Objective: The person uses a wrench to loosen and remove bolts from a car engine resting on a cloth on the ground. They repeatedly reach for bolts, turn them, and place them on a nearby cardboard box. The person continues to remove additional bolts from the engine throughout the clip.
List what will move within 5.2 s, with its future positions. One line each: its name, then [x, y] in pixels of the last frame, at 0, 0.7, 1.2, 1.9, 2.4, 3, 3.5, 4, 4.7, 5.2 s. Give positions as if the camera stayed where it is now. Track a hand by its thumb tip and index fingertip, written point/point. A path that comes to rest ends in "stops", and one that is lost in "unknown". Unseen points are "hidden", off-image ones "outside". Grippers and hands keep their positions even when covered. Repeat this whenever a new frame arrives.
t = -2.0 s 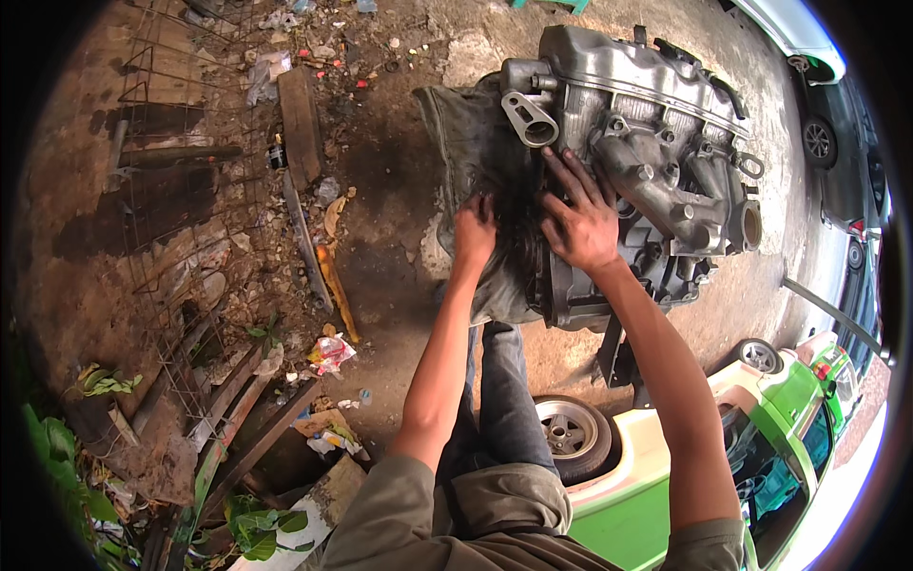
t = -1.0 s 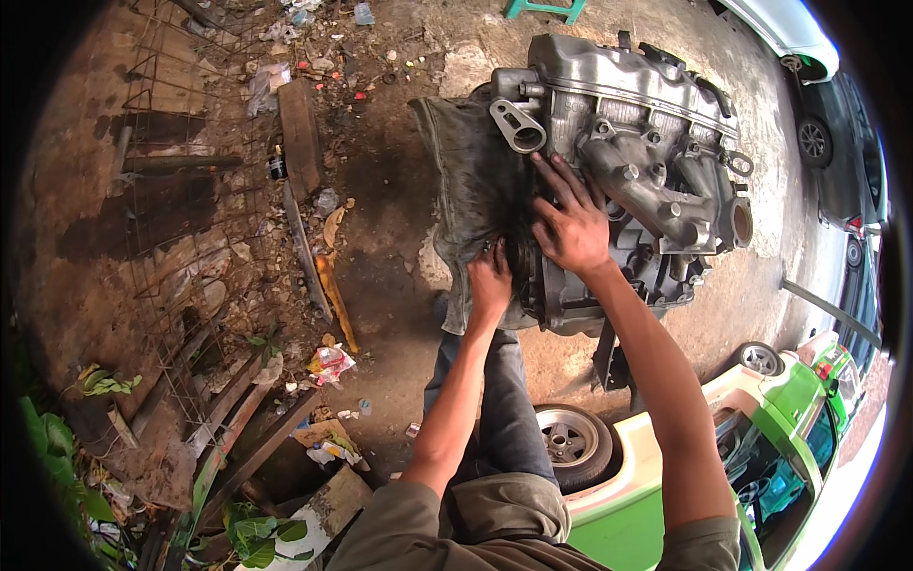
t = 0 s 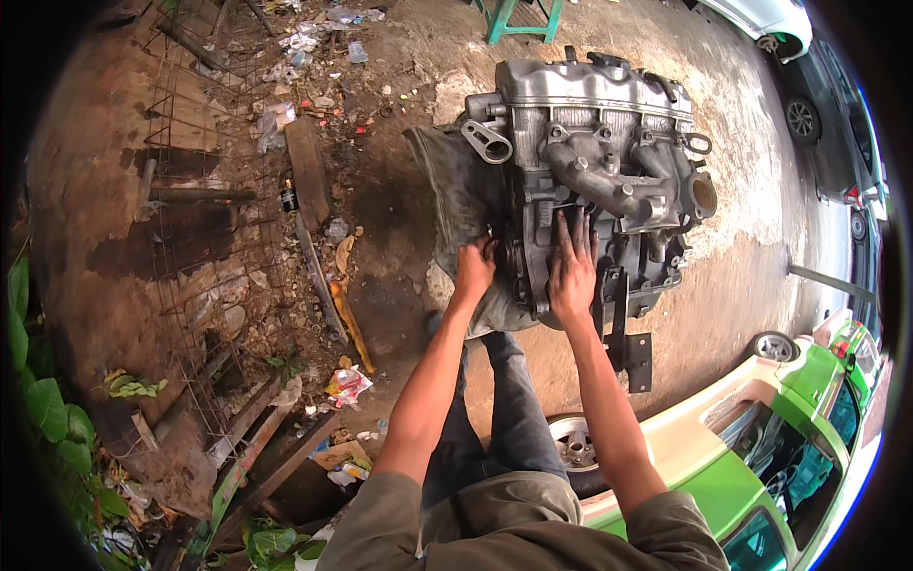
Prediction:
small silver wrench: [488, 243] [466, 245] [489, 255] [490, 253] [487, 224] [474, 248] [477, 244] [483, 240] [485, 237] [492, 242]
left hand: [490, 246]/[491, 235] [481, 234]/[481, 234] [496, 246]/[494, 243] [486, 255]/[495, 233] [488, 217]/[489, 219] [482, 243]/[481, 243] [485, 244]/[486, 239] [488, 240]/[489, 233] [489, 240]/[495, 235] [493, 246]/[497, 236]
right hand: [564, 252]/[566, 214] [567, 266]/[565, 222] stops

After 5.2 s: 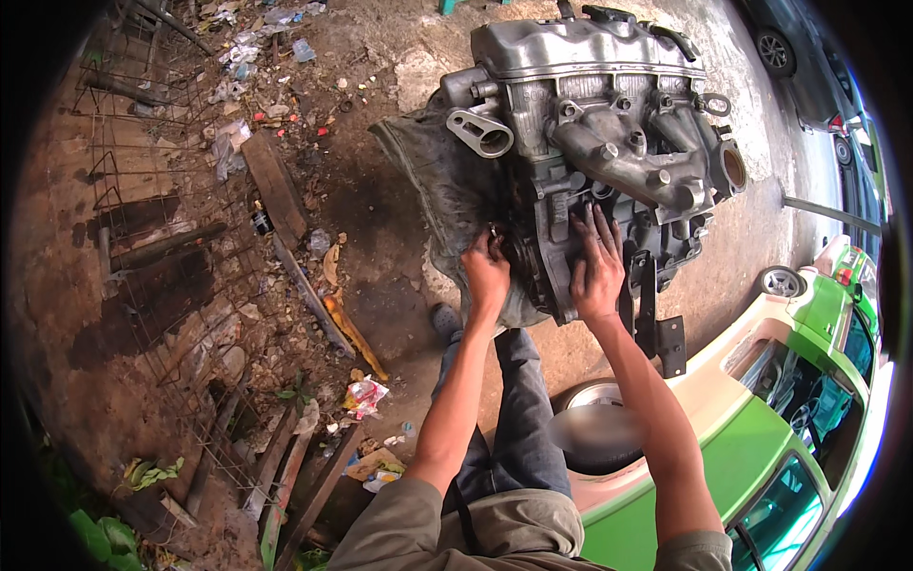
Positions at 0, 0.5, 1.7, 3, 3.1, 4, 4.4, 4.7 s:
small silver wrench: [494, 236] [459, 207] [494, 234] [487, 242] [498, 243] [466, 236] [483, 241] [494, 238]
left hand: [495, 240]/[497, 228] [464, 206]/[467, 204] [496, 240]/[492, 225] [494, 244]/[497, 233] [496, 246]/[499, 232] [470, 233]/[471, 225] [494, 238]/[492, 231] [498, 237]/[494, 227]

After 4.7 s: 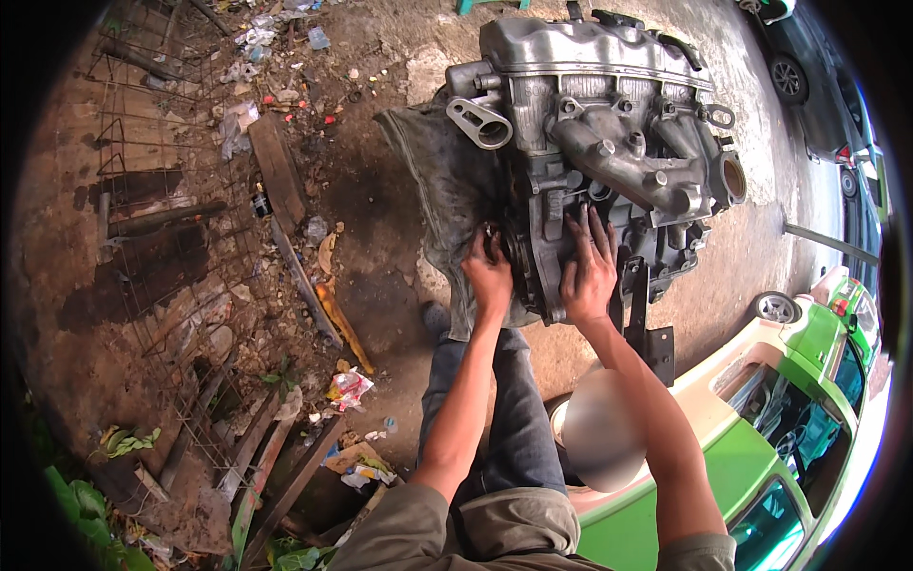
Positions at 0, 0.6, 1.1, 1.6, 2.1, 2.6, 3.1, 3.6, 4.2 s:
small silver wrench: [489, 236] [456, 217] [476, 236] [485, 215] [470, 209] [473, 235] [478, 235] [490, 236] [458, 217]
left hand: [493, 234]/[490, 224] [461, 211]/[459, 211] [485, 232]/[484, 226] [486, 229]/[483, 217] [479, 212]/[475, 206] [484, 234]/[480, 227] [485, 232]/[483, 226] [496, 235]/[492, 227] [462, 210]/[465, 212]

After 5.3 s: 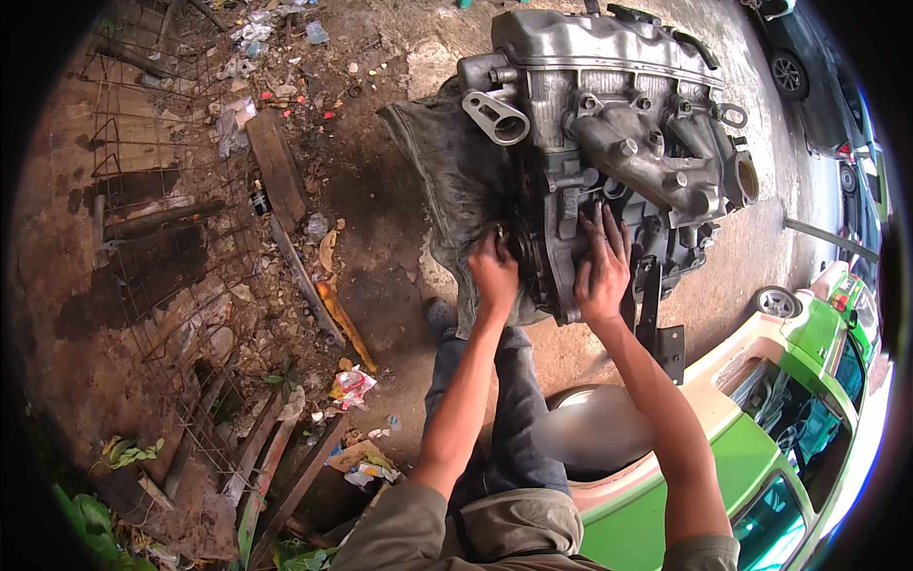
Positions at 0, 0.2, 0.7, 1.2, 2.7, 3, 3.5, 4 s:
small silver wrench: [501, 237] [491, 198] [473, 225] [483, 242] [482, 235] [488, 244] [495, 239] [458, 200]
left hand: [499, 239]/[499, 224] [494, 203]/[494, 200] [486, 218]/[484, 215] [498, 237]/[497, 229] [488, 229]/[488, 222] [499, 241]/[498, 231] [498, 236]/[497, 217] [474, 206]/[472, 204]

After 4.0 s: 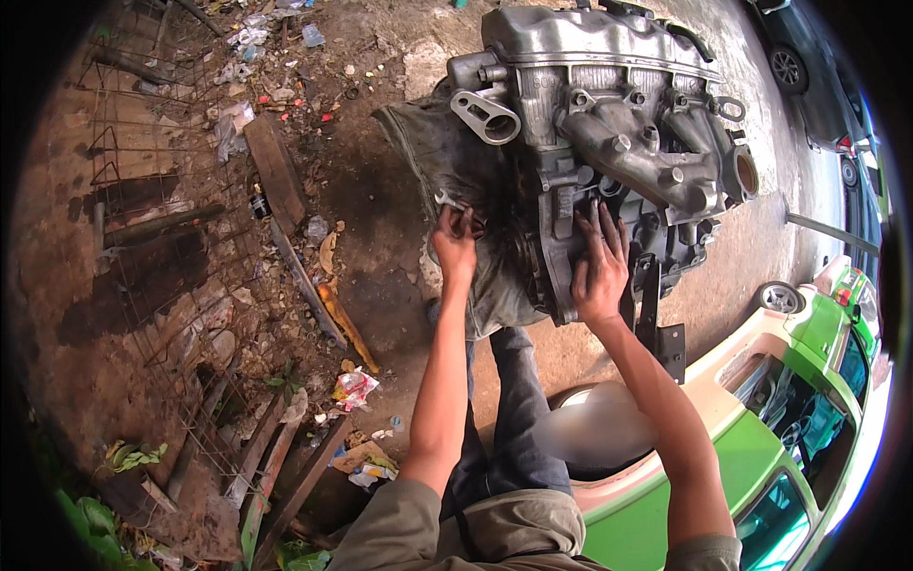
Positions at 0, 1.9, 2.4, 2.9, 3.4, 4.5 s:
small silver wrench: [455, 206] [473, 241] [501, 260] [471, 198] [479, 249] [475, 205]
left hand: [471, 211]/[469, 209] [482, 230]/[484, 225] [506, 254]/[503, 239] [481, 202]/[479, 205] [487, 238]/[486, 233] [483, 209]/[482, 209]

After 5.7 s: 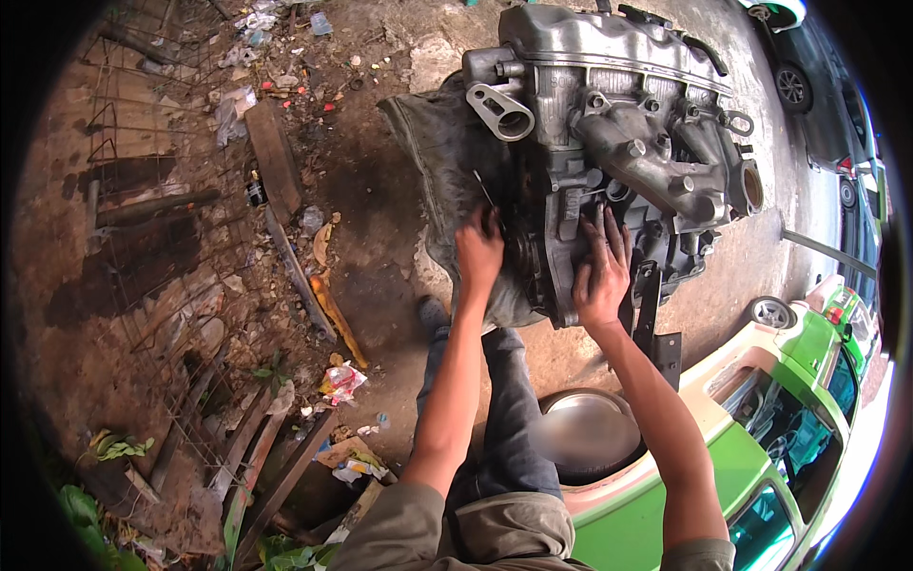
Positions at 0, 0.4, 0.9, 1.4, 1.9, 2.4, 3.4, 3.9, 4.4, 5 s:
small silver wrench: [488, 197] [458, 209] [492, 258] [496, 257] [503, 264] [486, 199] [490, 261] [501, 260] [481, 196] [475, 254]
left hand: [490, 215]/[489, 209] [477, 214]/[475, 209] [502, 245]/[497, 244] [503, 250]/[499, 241] [507, 259]/[502, 246] [492, 214]/[487, 211] [498, 251]/[496, 249] [506, 259]/[501, 248] [489, 193]/[487, 203] [491, 243]/[489, 240]

